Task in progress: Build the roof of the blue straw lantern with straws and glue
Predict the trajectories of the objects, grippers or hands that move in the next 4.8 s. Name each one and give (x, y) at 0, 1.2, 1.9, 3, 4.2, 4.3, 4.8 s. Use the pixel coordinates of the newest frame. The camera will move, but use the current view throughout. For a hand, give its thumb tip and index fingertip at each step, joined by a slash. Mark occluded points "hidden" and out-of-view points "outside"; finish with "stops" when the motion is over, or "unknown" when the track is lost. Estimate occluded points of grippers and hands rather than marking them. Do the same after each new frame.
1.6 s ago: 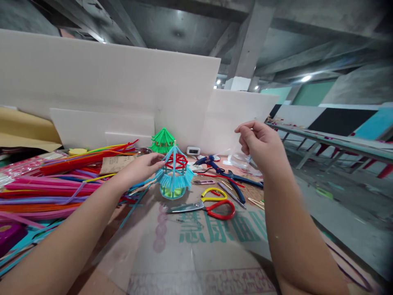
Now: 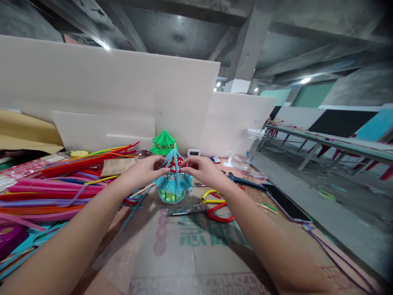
red and yellow scissors: (207, 206) (207, 206) (207, 206) (207, 206) (211, 210) (216, 203) (224, 183)
left hand: (171, 169)/(168, 164) (171, 169)/(169, 165) (170, 168)/(168, 164) (168, 167)/(166, 163) (166, 164)/(166, 160) stops
right hand: (181, 169)/(180, 169) (189, 154)/(186, 163) (206, 149)/(207, 158) (187, 137)/(188, 142) (215, 213)/(201, 209) (216, 212)/(201, 199) (225, 193)/(213, 181)

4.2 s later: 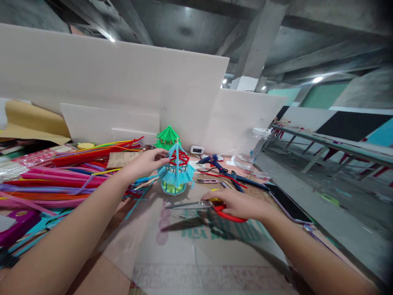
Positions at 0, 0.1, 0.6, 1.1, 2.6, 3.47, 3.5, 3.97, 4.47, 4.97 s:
red and yellow scissors: (212, 205) (218, 199) (227, 180) (220, 185) (215, 184) (211, 183) (211, 183) (212, 194) (203, 196) (207, 197)
left hand: (170, 159)/(170, 155) (167, 156)/(169, 155) (169, 159)/(170, 157) (172, 159)/(173, 158) (176, 161)/(177, 160) (174, 159)/(175, 158) (174, 159)/(174, 158) (168, 159)/(167, 156) (161, 153)/(160, 152) (155, 178)/(156, 169)
right hand: (217, 209)/(203, 204) (218, 207)/(203, 194) (228, 190)/(216, 177) (221, 196)/(213, 188) (215, 194)/(208, 188) (212, 191)/(201, 185) (212, 191)/(201, 185) (216, 199)/(203, 193) (210, 194)/(202, 194) (158, 271)/(148, 238)

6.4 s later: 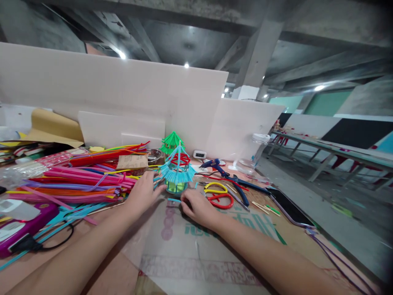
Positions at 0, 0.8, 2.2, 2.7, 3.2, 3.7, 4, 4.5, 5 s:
blue straw lantern: (177, 170) (180, 171) (174, 172) (173, 171) (174, 173) (173, 173) (172, 174) (171, 175) (168, 176)
short blue straw piece: (174, 201) (180, 198) (175, 205) (175, 204) (176, 199) (191, 184) (202, 175) (215, 172) hidden
left hand: (165, 185)/(160, 175) (174, 202)/(176, 189) (166, 192)/(169, 187) (161, 188)/(163, 187) (163, 188)/(163, 187) (162, 188)/(163, 188) (161, 187)/(162, 186) (159, 187)/(162, 186) (157, 189)/(161, 188)
right hand: (183, 204)/(183, 204) (187, 199)/(186, 201) (183, 207)/(182, 206) (183, 206)/(182, 206) (185, 203)/(185, 203) (198, 187)/(199, 189) (208, 178)/(210, 180) (222, 171)/(222, 175) (230, 168)/(228, 172)

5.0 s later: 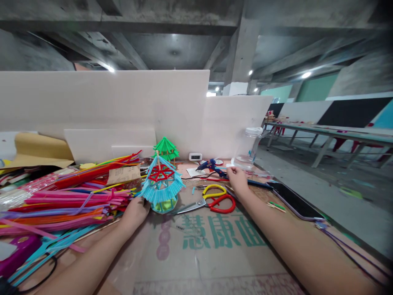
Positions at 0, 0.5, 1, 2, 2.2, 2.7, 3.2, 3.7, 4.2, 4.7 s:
blue straw lantern: (161, 185) (173, 188) (168, 182) (171, 181) stops
long blue straw: hidden hidden hidden (131, 222) (132, 221) (113, 174) (186, 170) (182, 166) (194, 235) (186, 224)
left hand: (151, 201)/(156, 199) (158, 205)/(164, 201) (158, 200)/(161, 202) (130, 197)/(134, 198) (140, 217)/(133, 222) (117, 170)/(114, 181) (166, 183)/(159, 192) (180, 159)/(176, 164) (167, 154)/(167, 153) (168, 160)/(169, 155)
right hand: (226, 167)/(224, 171) (215, 180)/(215, 182) (215, 178)/(216, 181) (203, 185)/(202, 184) (203, 185)/(201, 185) (204, 184)/(202, 183) (196, 175)/(191, 169) (181, 170)/(182, 184) (175, 201)/(182, 212) (213, 169)/(217, 171)

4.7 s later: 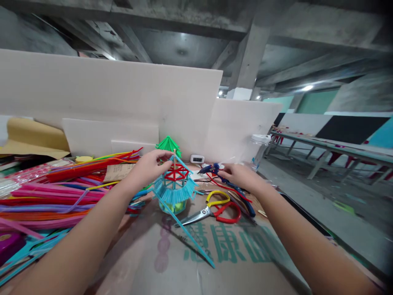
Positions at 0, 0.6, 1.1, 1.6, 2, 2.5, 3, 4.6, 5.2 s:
blue hot glue gun: (212, 170) (212, 170) (222, 144) (213, 151) (218, 146) (216, 147) (214, 150) (202, 163) (202, 163)
left hand: (174, 161)/(175, 156) (175, 157)/(175, 156) (171, 156)/(171, 157) (170, 155)/(169, 155) (175, 180)/(177, 179) (173, 180)/(173, 182) (163, 152)/(161, 153) (169, 161)/(170, 163) (169, 161)/(170, 162)
right hand: (218, 174)/(222, 177) (213, 175)/(213, 173) (214, 152)/(212, 154) (204, 158)/(204, 164) (211, 153)/(210, 164) (210, 153)/(208, 164) (207, 158)/(202, 164) (193, 169)/(197, 170) (193, 170)/(198, 171)

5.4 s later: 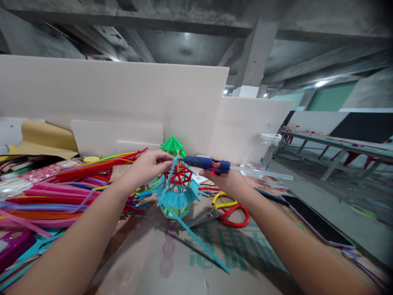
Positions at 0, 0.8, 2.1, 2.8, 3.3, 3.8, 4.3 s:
blue hot glue gun: (208, 164) (208, 164) (207, 164) (217, 160) (221, 163) (216, 164) (211, 168)
right hand: (199, 171)/(204, 172) (200, 172)/(204, 172) (200, 171)/(204, 171) (208, 168)/(207, 172) (219, 166)/(220, 168) (215, 168)/(213, 173) (207, 168)/(208, 170)

